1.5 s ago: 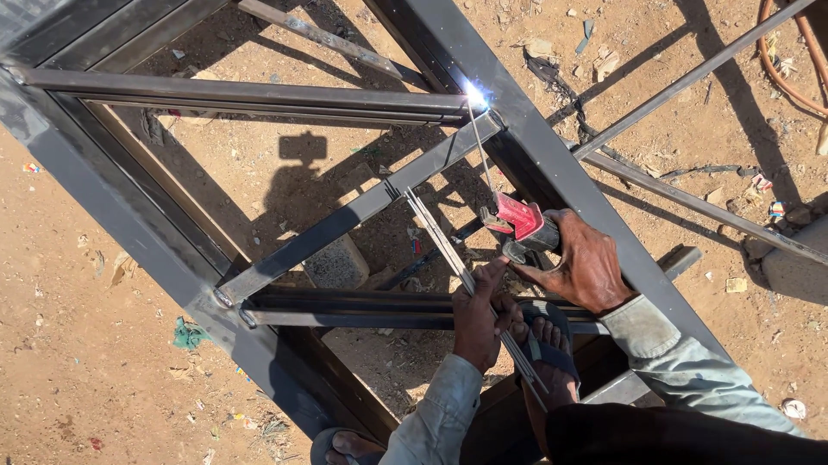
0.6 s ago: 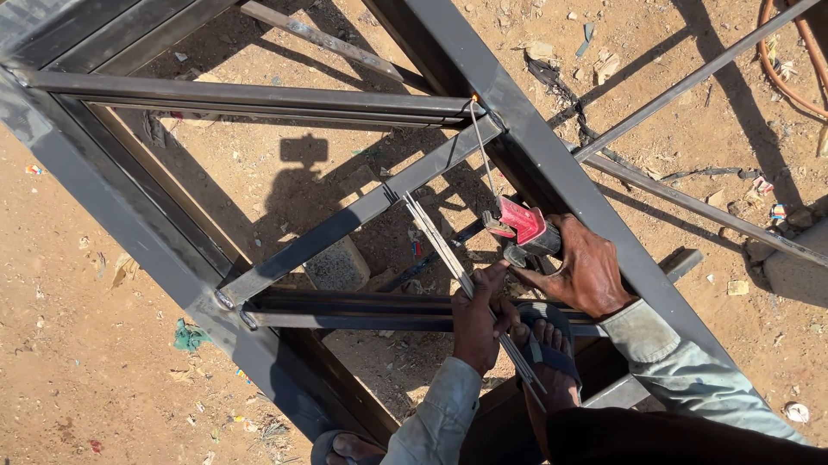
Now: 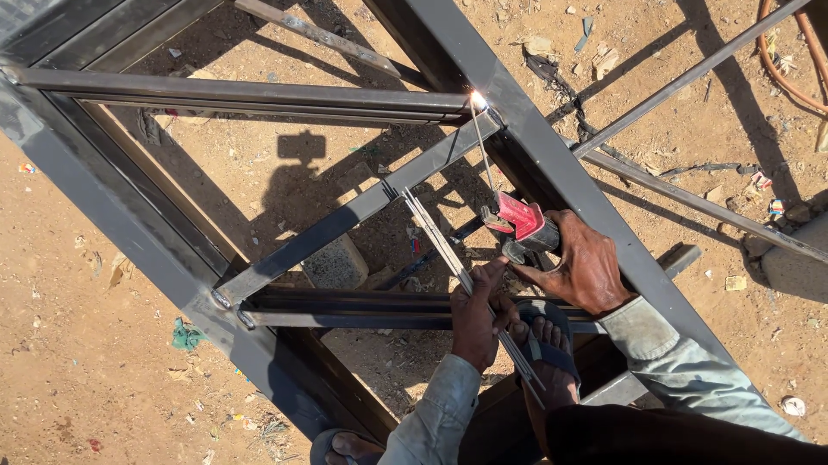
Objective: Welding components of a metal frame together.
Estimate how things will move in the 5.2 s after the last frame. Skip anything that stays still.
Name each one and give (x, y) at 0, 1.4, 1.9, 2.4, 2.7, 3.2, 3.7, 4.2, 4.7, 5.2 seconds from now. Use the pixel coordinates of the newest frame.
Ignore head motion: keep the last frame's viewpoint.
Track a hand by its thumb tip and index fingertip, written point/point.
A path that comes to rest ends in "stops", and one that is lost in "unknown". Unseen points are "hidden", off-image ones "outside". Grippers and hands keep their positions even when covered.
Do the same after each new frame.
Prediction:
red and black electrode holder: (527, 230) (528, 230) (540, 244) (529, 233) stops

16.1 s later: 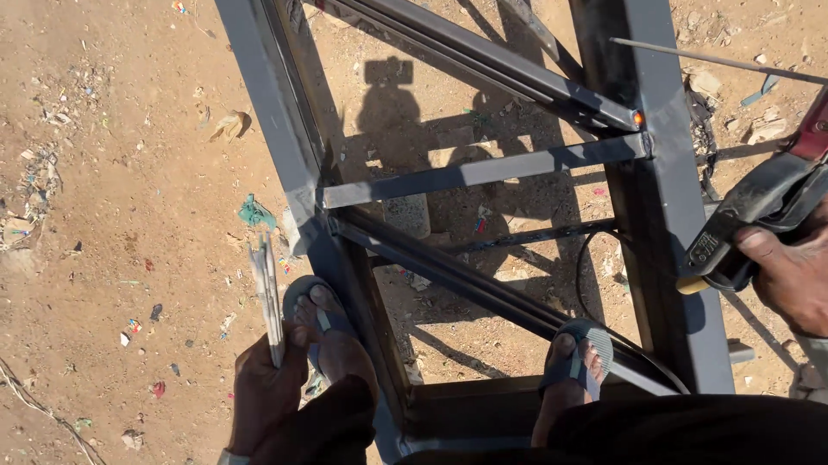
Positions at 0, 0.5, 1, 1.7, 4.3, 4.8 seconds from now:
red and black electrode holder: (766, 196) (669, 76) (634, 10) outside hidden (398, 115)
bundle of welding rods: (269, 300) (244, 121) (238, 74) (114, 118) (187, 40) (353, 171)
left hand: (311, 338)/(319, 348) (264, 173)/(268, 179) (250, 117)/(253, 133) (130, 173)/(149, 181) (227, 48)/(246, 64) (301, 186)/(318, 149)
right hand: (748, 228)/(744, 209) (721, 22)/(683, 49) outside outside unknown

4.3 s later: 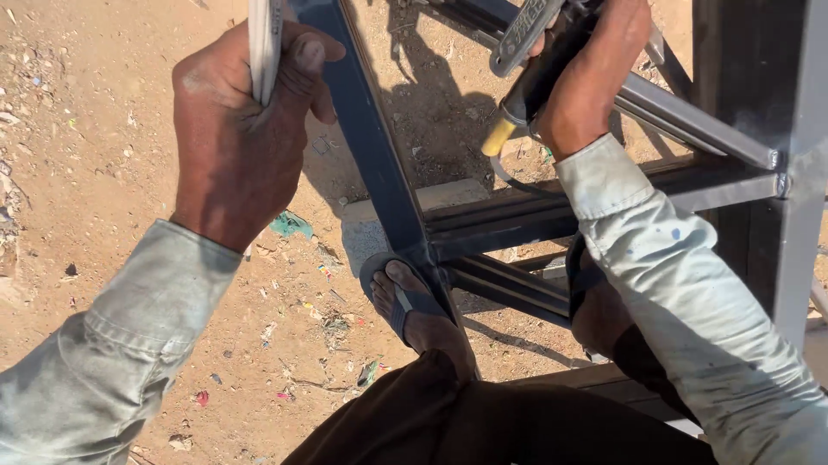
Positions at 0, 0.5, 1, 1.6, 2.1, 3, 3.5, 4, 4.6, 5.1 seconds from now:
red and black electrode holder: hidden (471, 107) outside (411, 31) (422, 38) stops
bundle of welding rods: (265, 45) (458, 200) (463, 129) (424, 140) (431, 130) stops
left hand: (328, 59)/(339, 74) (390, 217)/(415, 175) (393, 166)/(421, 121) (381, 192)/(397, 156) (384, 182)/(393, 161) (390, 177)/(393, 165) (392, 176)/(396, 161) stops

